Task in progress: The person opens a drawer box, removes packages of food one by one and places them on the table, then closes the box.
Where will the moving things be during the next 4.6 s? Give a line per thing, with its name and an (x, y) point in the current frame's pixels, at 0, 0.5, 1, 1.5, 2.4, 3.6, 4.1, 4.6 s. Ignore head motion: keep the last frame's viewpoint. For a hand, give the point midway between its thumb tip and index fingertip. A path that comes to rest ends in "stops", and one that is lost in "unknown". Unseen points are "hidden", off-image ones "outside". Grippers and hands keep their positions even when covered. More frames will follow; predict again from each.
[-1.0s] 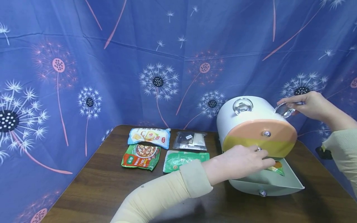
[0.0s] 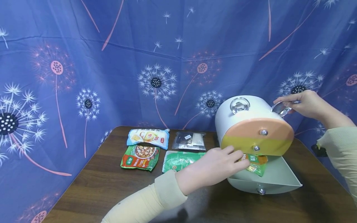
green and orange food packet: (251, 164) (234, 166) (217, 165) (201, 172) (192, 187) (190, 195) (190, 197) (188, 182)
left hand: (245, 164) (229, 167) (215, 168) (201, 176) (197, 195) (196, 210) (192, 215) (205, 202)

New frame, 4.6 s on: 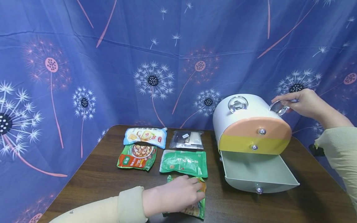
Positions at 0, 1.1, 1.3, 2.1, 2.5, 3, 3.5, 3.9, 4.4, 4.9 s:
pale green drawer: (259, 173) (259, 173) (259, 173) (259, 173) (259, 173) (259, 173) (258, 173) (258, 173) (256, 169) (255, 164)
left hand: (202, 201) (236, 193) (242, 194) (262, 202) (269, 201) (271, 200) (272, 203) (269, 202) (266, 192) (263, 181)

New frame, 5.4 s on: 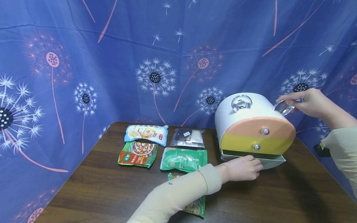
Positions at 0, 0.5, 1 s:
left hand: (262, 171) (258, 165) (257, 165)

